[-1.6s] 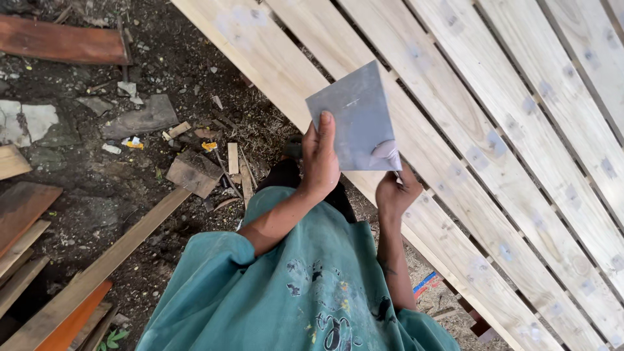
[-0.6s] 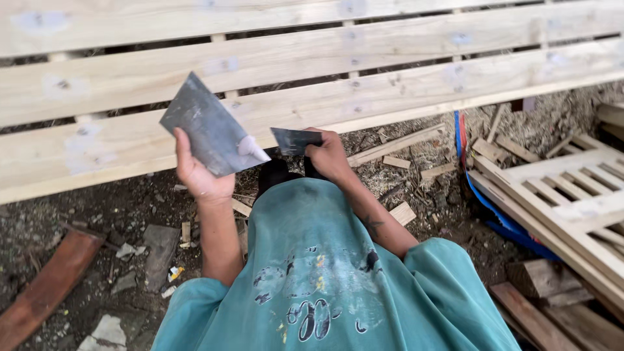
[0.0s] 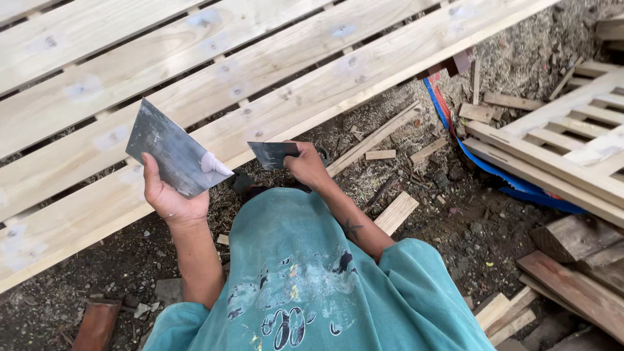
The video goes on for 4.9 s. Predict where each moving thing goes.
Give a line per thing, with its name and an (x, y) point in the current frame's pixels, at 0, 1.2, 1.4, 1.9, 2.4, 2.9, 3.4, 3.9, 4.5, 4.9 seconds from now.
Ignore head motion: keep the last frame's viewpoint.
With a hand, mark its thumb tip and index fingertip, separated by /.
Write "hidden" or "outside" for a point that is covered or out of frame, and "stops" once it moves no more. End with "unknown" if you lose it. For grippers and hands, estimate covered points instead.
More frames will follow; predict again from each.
large metal plate with putty: (174, 151) (316, 97) (338, 87) (442, 77) (552, 25) (619, 22) outside outside outside outside
small metal scraper: (272, 154) (375, 138) (372, 138) (418, 155) (488, 126) (563, 99) (617, 81) outside outside outside
left hand: (142, 158)/(154, 138) (301, 87)/(306, 73) (334, 76)/(334, 62) (449, 54)/(445, 54) outside/(560, 5) outside/(623, 5) outside outside outside outside
right hand: (286, 162)/(271, 153) (377, 147)/(377, 139) (376, 150)/(375, 142) (418, 165)/(418, 159) (489, 134)/(490, 130) (559, 106)/(560, 101) (615, 88)/(618, 82) outside outside outside

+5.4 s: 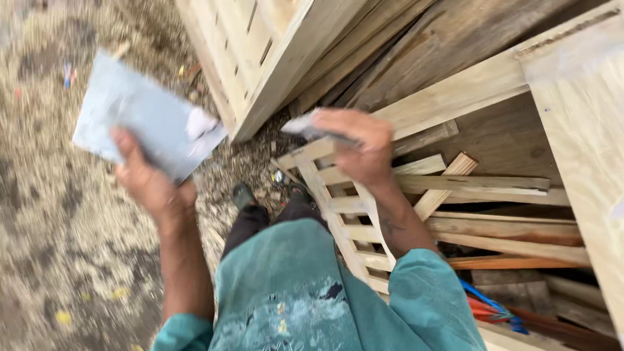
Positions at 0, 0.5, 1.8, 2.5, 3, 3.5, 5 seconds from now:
large metal plate with putty: (144, 117) (142, 128) (154, 139) (241, 61) (257, 46) (179, 78) (191, 108)
small metal scraper: (317, 128) outside outside outside (333, 81) outside outside
left hand: (119, 133)/(145, 116) (109, 135)/(126, 125) (128, 135)/(140, 130) (219, 65)/(231, 64) (244, 52)/(261, 63) (153, 84)/(168, 77) (172, 106)/(182, 104)
right hand: (335, 132)/(321, 121) outside outside outside (332, 85)/(332, 77) outside (336, 2)/outside

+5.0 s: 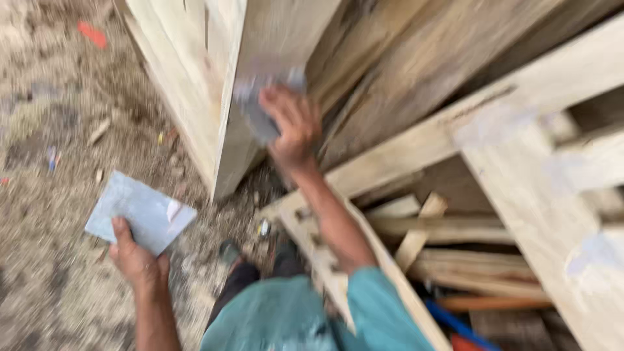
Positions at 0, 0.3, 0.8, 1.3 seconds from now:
large metal plate with putty: (138, 214) (167, 169) (166, 100) (58, 80)
small metal scraper: (267, 100) (269, 187) (272, 161) hidden
left hand: (116, 219)/(130, 209) (141, 181)/(156, 165) (121, 121)/(175, 107) (4, 100)/(48, 73)
right hand: (258, 109)/(268, 95) (265, 186)/(268, 179) (282, 169)/(269, 160) unknown

